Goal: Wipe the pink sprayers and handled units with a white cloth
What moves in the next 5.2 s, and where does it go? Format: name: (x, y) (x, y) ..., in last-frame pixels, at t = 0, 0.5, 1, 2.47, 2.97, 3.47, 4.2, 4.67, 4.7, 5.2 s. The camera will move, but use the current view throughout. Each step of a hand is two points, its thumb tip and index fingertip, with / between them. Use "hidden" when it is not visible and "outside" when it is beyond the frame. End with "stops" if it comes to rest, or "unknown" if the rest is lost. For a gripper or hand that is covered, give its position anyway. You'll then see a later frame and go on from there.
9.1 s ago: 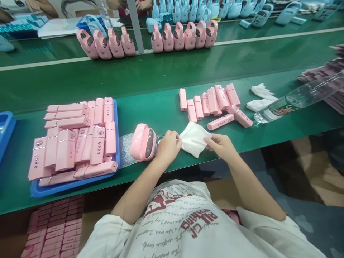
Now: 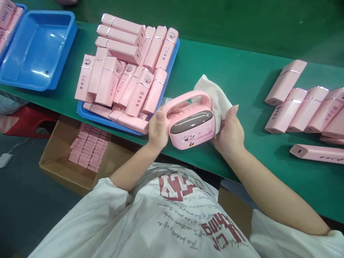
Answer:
white cloth: (216, 99) (209, 108) (211, 104) (272, 94) (247, 98) (242, 95) (211, 117) (289, 84) (287, 86) (263, 121)
pink handled unit: (190, 123) (202, 139) (204, 140) (216, 125) (200, 122) (199, 114) (202, 88) (228, 88) (231, 85) outside
pink stick sprayer: (286, 82) (286, 82) (286, 82) (286, 82) (286, 82) (286, 82) (286, 82) (286, 82) (286, 82) (301, 70)
left hand: (158, 110)/(183, 113) (170, 124)/(205, 116) (170, 105)/(205, 108) unknown
right hand: (231, 108)/(203, 102) (226, 123)/(209, 108) (211, 130)/(208, 100) (236, 154)/(240, 100) (241, 136)/(224, 105) (234, 113)/(217, 109) (216, 111)/(212, 106) (309, 80)/(296, 84) (304, 82)/(294, 84) (274, 89)/(275, 81)

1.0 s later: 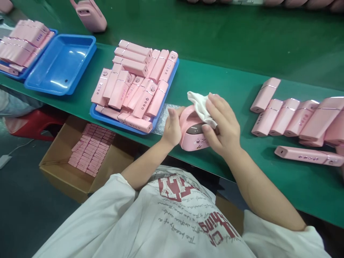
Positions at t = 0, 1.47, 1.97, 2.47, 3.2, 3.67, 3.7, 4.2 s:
white cloth: (201, 107) (239, 98) (227, 103) (226, 101) (204, 120) (263, 94) (263, 96) (250, 125)
pink handled unit: (195, 131) (197, 119) (190, 121) (192, 116) (194, 96) (211, 96) (213, 94) (248, 27)
pink stick sprayer: (266, 95) (266, 95) (266, 95) (266, 95) (266, 95) (266, 95) (266, 95) (274, 84)
right hand: (202, 127)/(199, 103) (219, 143)/(220, 103) (224, 131)/(212, 108) (220, 115)/(209, 113) (209, 114)/(205, 111) (277, 92)/(269, 95) (275, 94)/(268, 94) (256, 99)/(257, 93)

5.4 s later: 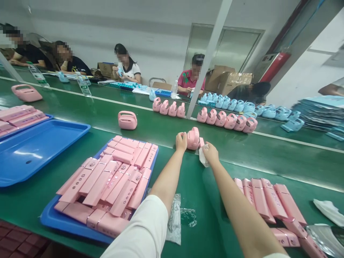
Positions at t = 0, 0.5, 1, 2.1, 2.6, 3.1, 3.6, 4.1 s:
white cloth: (204, 156) (190, 181) (190, 181) (189, 182) (190, 181) (192, 172) (210, 162) (197, 165)
pink handled unit: (193, 139) (243, 150) stops
pink handled unit: (127, 120) (127, 120) (127, 120) (127, 120) (127, 120) (187, 130) (211, 168) (198, 175)
pink stick sprayer: (202, 143) (251, 160) stops
right hand: (201, 145)/(203, 143) (190, 169)/(186, 167) (190, 170)/(185, 167) (189, 171)/(183, 168) (189, 171)/(183, 168) (198, 163)/(195, 159) (214, 163)/(215, 156) (193, 172)/(190, 158)

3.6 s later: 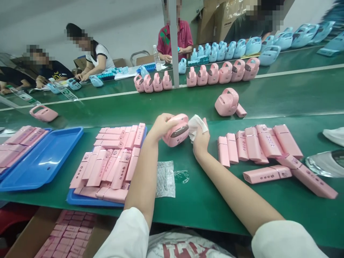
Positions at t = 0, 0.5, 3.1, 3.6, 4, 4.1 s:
white cloth: (196, 126) (180, 133) (210, 115) (193, 115) (210, 104) (205, 103)
pink handled unit: (176, 131) (173, 139) (187, 96) (185, 109) (190, 130) (195, 136)
left hand: (177, 123)/(173, 123) (175, 125)/(175, 120) (167, 112)/(167, 101) unknown
right hand: (198, 126)/(202, 119) (176, 141)/(173, 129) (221, 109)/(212, 101) (185, 144)/(173, 125) (218, 118)/(200, 101) (223, 113)/(198, 104)

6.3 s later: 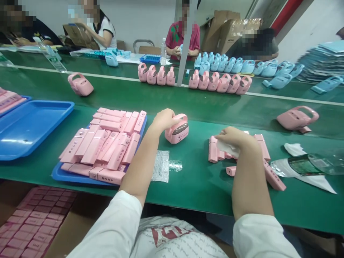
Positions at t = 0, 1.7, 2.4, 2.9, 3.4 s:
white cloth: (227, 147) hidden (191, 147) (188, 144) (188, 151)
pink handled unit: (177, 129) (199, 104) stops
pink stick sprayer: (140, 122) (138, 122) (189, 143) (188, 148) (182, 155)
left hand: (178, 122)/(174, 124) (147, 123)/(144, 119) (183, 146)/(182, 139) (183, 157)/(184, 151) (185, 165)/(183, 154)

